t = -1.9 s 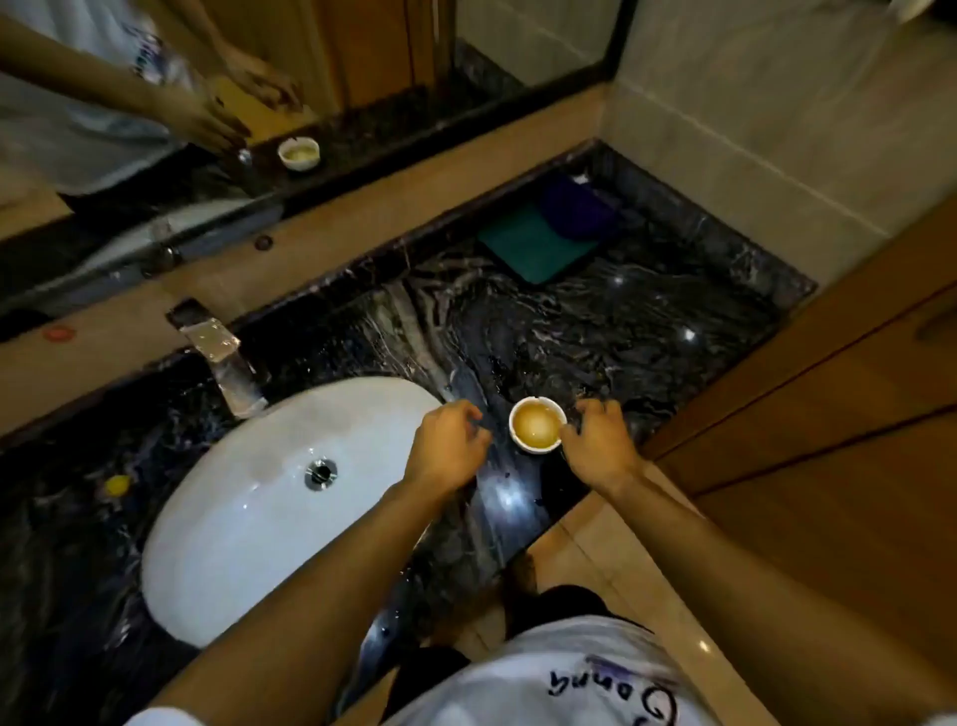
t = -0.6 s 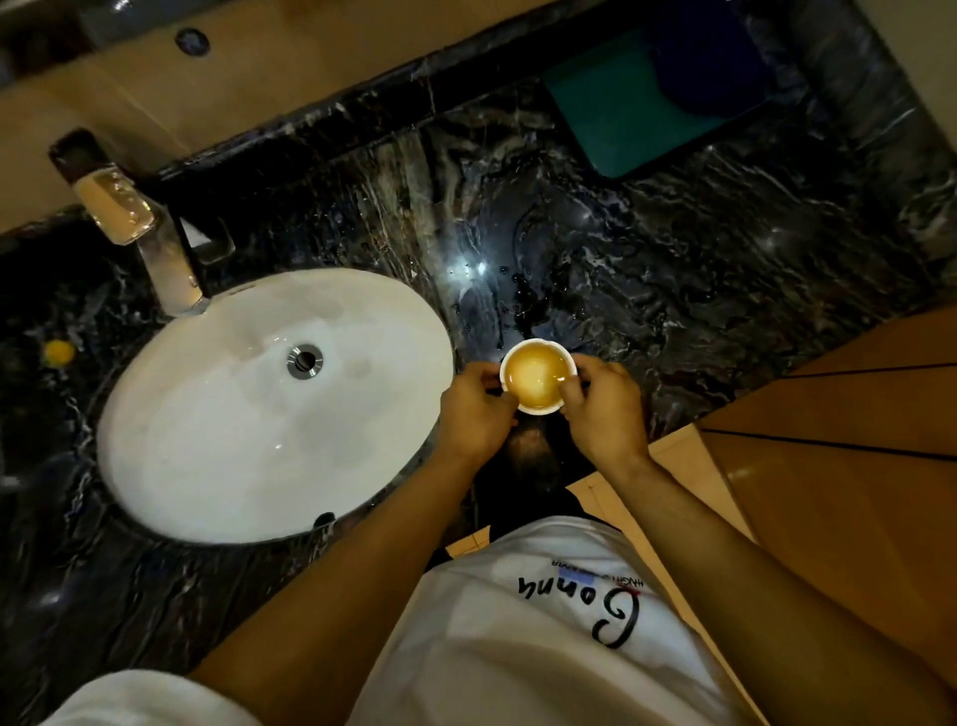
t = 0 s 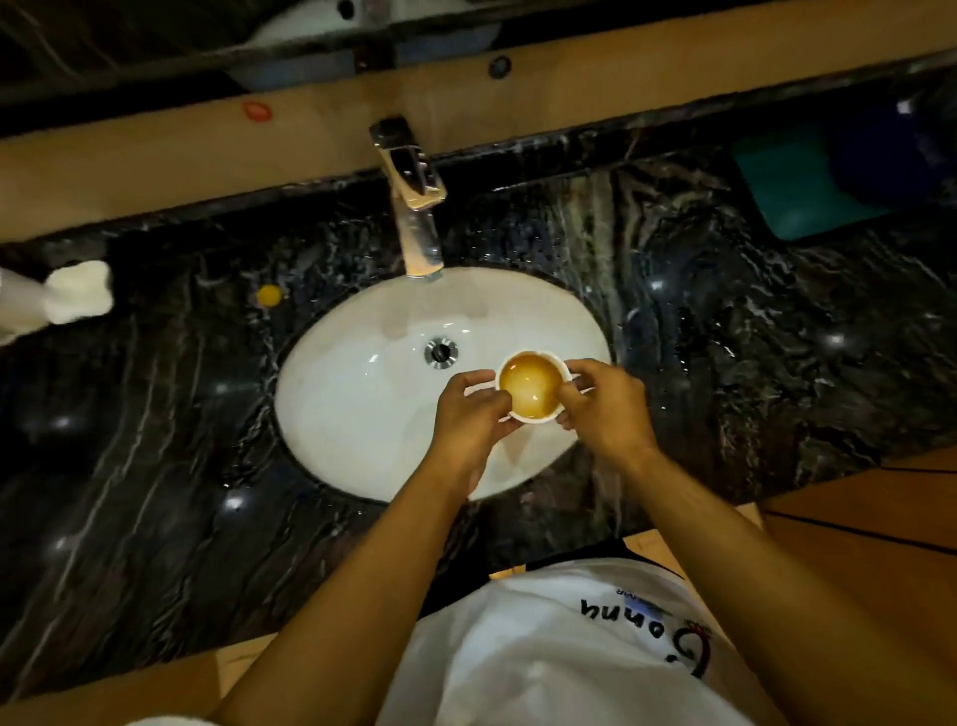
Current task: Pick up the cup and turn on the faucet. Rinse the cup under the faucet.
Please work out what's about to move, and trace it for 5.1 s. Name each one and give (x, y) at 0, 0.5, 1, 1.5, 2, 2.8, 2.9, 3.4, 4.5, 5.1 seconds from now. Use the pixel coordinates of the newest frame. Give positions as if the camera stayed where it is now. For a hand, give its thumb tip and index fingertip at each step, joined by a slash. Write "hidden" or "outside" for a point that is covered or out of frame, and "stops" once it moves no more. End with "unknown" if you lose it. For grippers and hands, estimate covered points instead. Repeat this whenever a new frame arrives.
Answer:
small white ceramic cup: (532, 386) (427, 355) (421, 328) (417, 315) (421, 311) (418, 301) (420, 301) (421, 305) (433, 313) (431, 313)
left hand: (508, 403)/(494, 378) (413, 374)/(409, 353) (411, 346)/(405, 328) (406, 333)/(399, 316) (411, 329)/(402, 310) (413, 319)/(404, 301) (413, 321)/(406, 301) (416, 324)/(405, 307) (425, 321)/(414, 291) (429, 323)/(415, 290)
right hand: (561, 389)/(557, 372) (478, 289)/(476, 272) (394, 185)/(404, 107) (415, 203)/(406, 112) (408, 182)/(407, 109) (404, 176)/(405, 112) (393, 173)/(401, 113) (456, 277)/(448, 287) (450, 299)/(436, 305) (436, 294)/(431, 299)

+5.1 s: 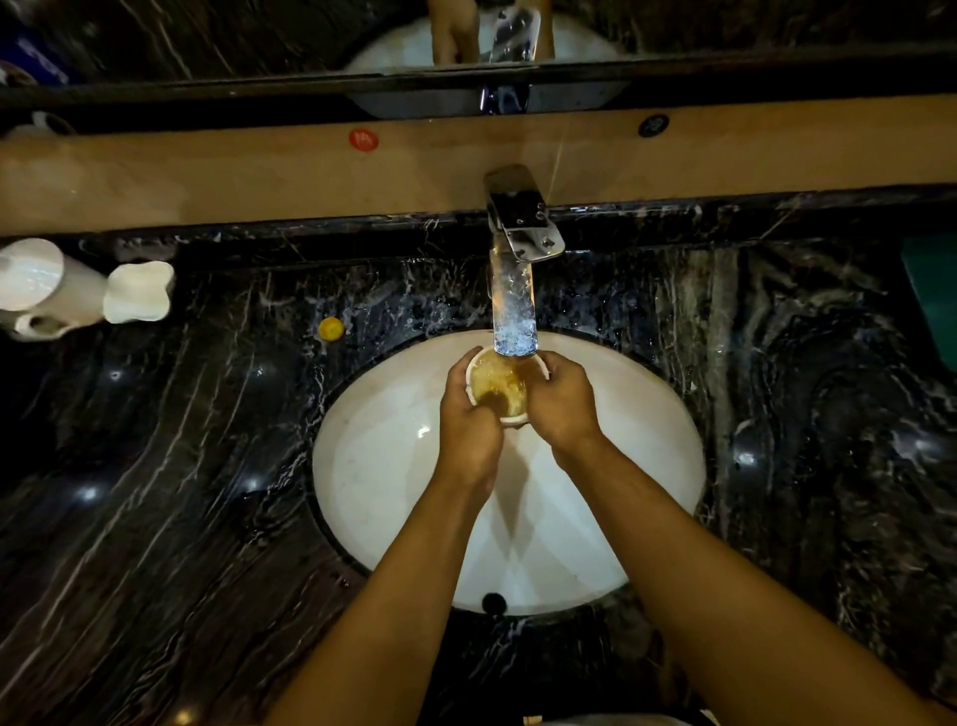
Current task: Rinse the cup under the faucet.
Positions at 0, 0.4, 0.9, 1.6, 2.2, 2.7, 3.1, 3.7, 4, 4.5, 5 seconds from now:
small white ceramic cup: (505, 386) (509, 387) (500, 380) (499, 386) (494, 380) (504, 394) (492, 382) (511, 388) (498, 381) (524, 377) (510, 389)
left hand: (500, 397)/(491, 354) (492, 380)/(499, 348) (482, 376)/(487, 348) (470, 375)/(477, 354) (502, 414)/(486, 365) (479, 375)/(495, 366) (479, 386)/(477, 367) (492, 399)/(498, 354) (484, 373)/(491, 368) (511, 401)/(520, 368) (486, 360)/(491, 355)
right hand: (515, 366)/(507, 368) (501, 374)/(511, 368) (513, 375)/(511, 363) (524, 380)/(517, 387) (526, 391)/(532, 371) (518, 368)/(529, 381) (513, 397)/(514, 356) (537, 362)/(541, 389) (524, 390)/(528, 377) (543, 388)/(545, 358) (508, 359)/(520, 377)

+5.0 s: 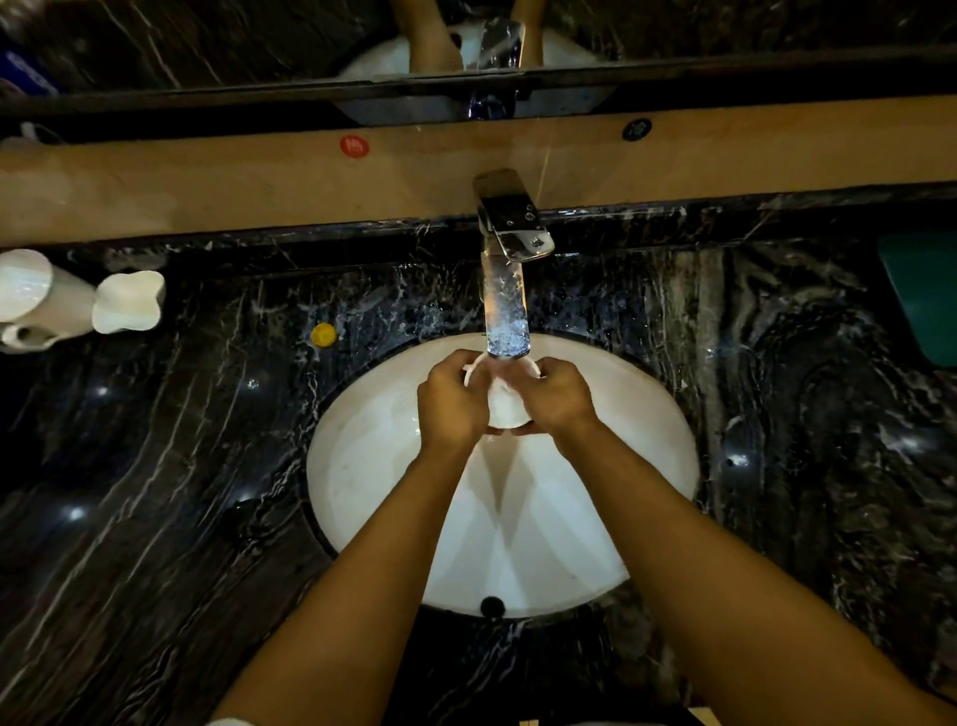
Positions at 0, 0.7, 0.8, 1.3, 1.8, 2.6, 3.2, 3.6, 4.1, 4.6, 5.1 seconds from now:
left hand: (479, 362)/(483, 358) (487, 379)/(492, 361) (492, 394)/(496, 363) (491, 390)/(494, 388) (476, 361)/(477, 380) (483, 378)/(489, 379) (485, 391)/(500, 390) (482, 379)/(503, 393) (506, 366)/(498, 371) (499, 374)/(495, 349) (500, 358)/(513, 361)
right hand: (501, 360)/(513, 378) (513, 392)/(511, 367) (528, 373)/(524, 361) (526, 390)/(524, 362) (507, 401)/(516, 368) (521, 360)/(509, 385) (516, 380)/(508, 401) (522, 385)/(522, 360) (514, 378)/(513, 365) (502, 372)/(510, 350) (516, 367)/(520, 361)

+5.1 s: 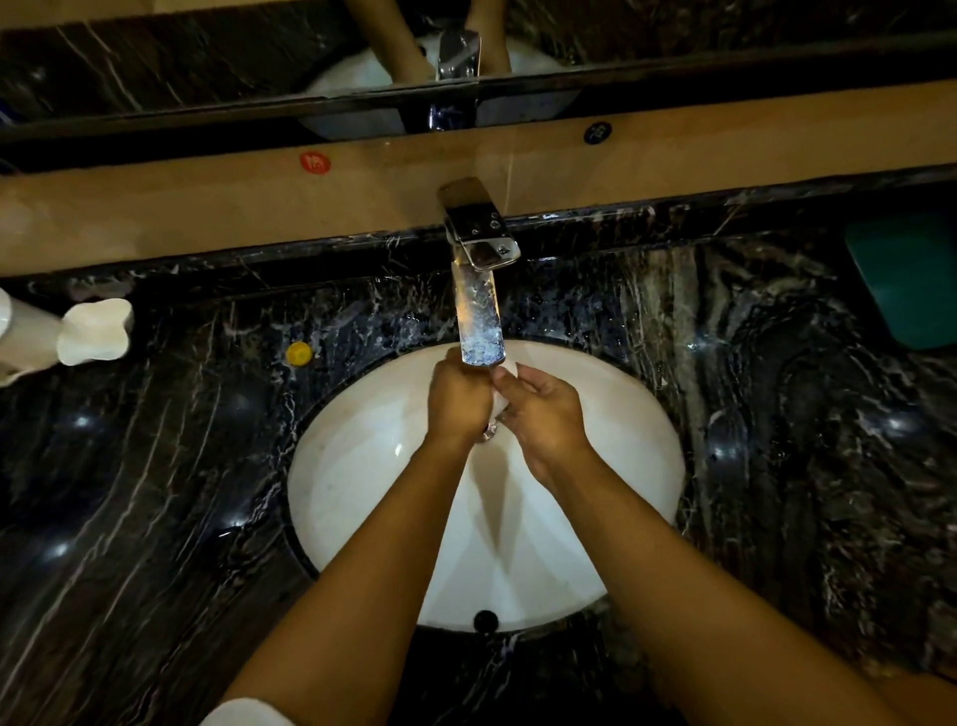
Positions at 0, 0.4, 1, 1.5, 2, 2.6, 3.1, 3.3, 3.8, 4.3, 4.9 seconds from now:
small white ceramic cup: (498, 391) (480, 394) (484, 414) (475, 399) (486, 419) (490, 417) (491, 419) (471, 419) (489, 413) (480, 414) (492, 390)
left hand: (479, 367)/(492, 369) (478, 354)/(499, 374) (471, 378)/(497, 388) (469, 383)/(490, 377) (463, 380)/(481, 380) (469, 380)/(494, 383) (458, 376)/(477, 382) (462, 386)/(490, 393) (478, 371)/(498, 396) (474, 392)/(489, 387) (479, 399)/(487, 394)
right hand: (496, 375)/(499, 369) (477, 384)/(465, 381) (486, 376)/(467, 395) (470, 380)/(463, 377) (482, 372)/(462, 383) (484, 374)/(465, 388) (480, 377)/(464, 392) (465, 392)/(449, 399) (488, 372)/(471, 388) (477, 420)/(469, 416) (501, 399)/(508, 385)

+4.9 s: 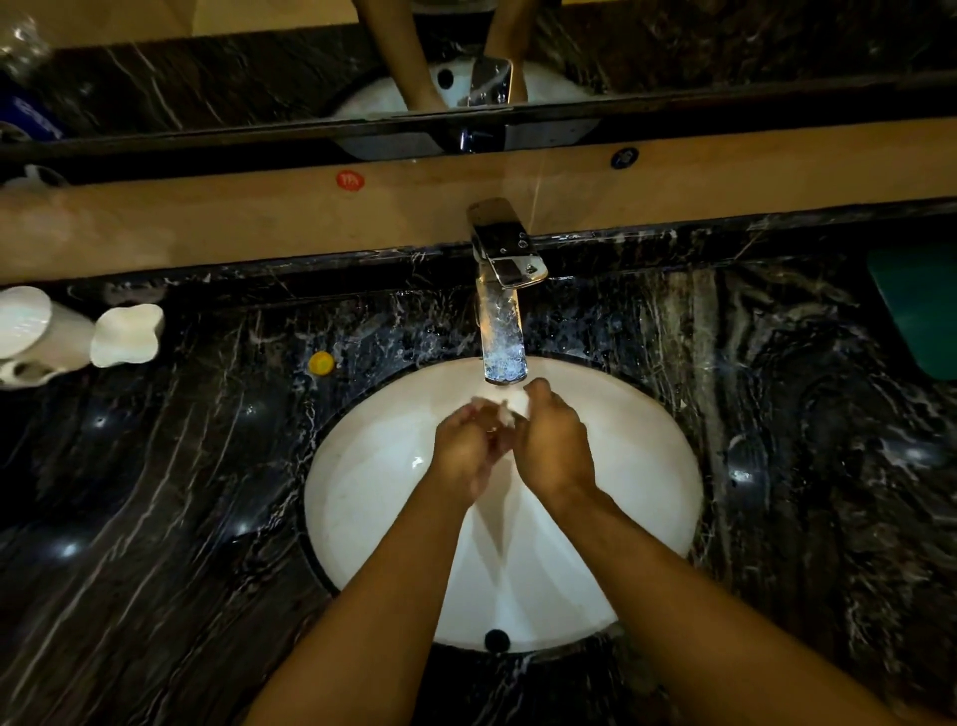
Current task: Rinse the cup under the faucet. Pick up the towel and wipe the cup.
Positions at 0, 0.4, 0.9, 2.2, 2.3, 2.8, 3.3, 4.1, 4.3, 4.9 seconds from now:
small white ceramic cup: (510, 406) (520, 398) (499, 405) (532, 484) (530, 488) (616, 447) (878, 339) (827, 369) (722, 413) (517, 526)
dark purple towel: hidden hidden hidden outside outside outside outside (854, 329) (754, 377) (560, 535)
left hand: (497, 414)/(504, 410) (502, 395)/(529, 424) (470, 405)/(479, 396) (507, 492)/(511, 492) (510, 495)/(515, 497) (614, 458)/(596, 431) (883, 353)/(869, 322) (815, 321)/(855, 330) (727, 353)/(744, 368) (516, 468)/(559, 475)
right hand: (519, 415)/(526, 401) (534, 386)/(543, 399) (513, 434)/(499, 416) (555, 483)/(559, 487) (549, 490)/(551, 492) (686, 412)/(671, 444) outside (883, 349)/(864, 332) (763, 406)/(750, 387) (535, 530)/(517, 526)

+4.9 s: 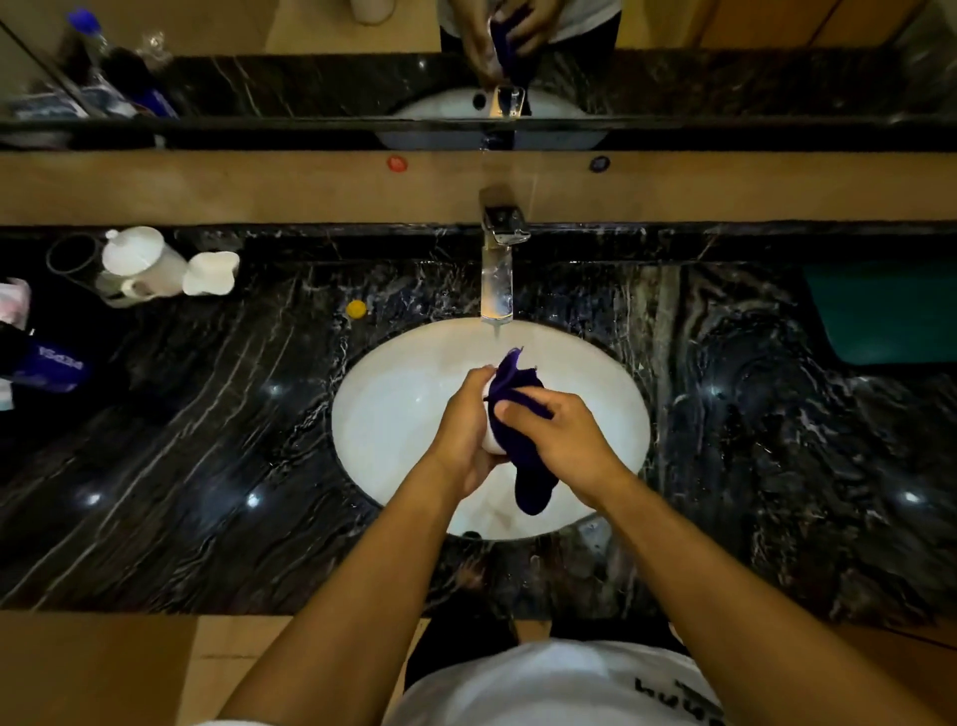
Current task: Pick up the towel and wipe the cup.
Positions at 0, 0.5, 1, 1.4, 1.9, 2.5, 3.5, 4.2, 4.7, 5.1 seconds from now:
small white ceramic cup: (492, 419) (420, 412) (424, 437) (463, 430) (505, 484) (516, 475) (542, 428) (554, 400) (539, 385) (581, 396)
dark purple towel: (522, 425) (463, 398) (463, 412) (483, 402) (556, 490) (534, 437) (618, 379) (609, 374) (580, 327) (610, 339)
left hand: (495, 373)/(527, 388) (451, 383)/(451, 362) (448, 397)/(450, 378) (456, 359)/(493, 379) (528, 400)/(546, 437) (524, 423)/(549, 440) (543, 411)/(553, 403) (533, 394)/(541, 407) (526, 376)/(540, 374) (561, 370)/(572, 396)
right hand: (501, 407)/(490, 405) (519, 230)/(502, 274) (514, 266)/(504, 283) (482, 428)/(487, 385) (515, 465)/(509, 468) (524, 448)/(518, 432) (644, 358)/(596, 352) (581, 367)/(604, 349) (571, 330)/(584, 313) (594, 353)/(606, 323)

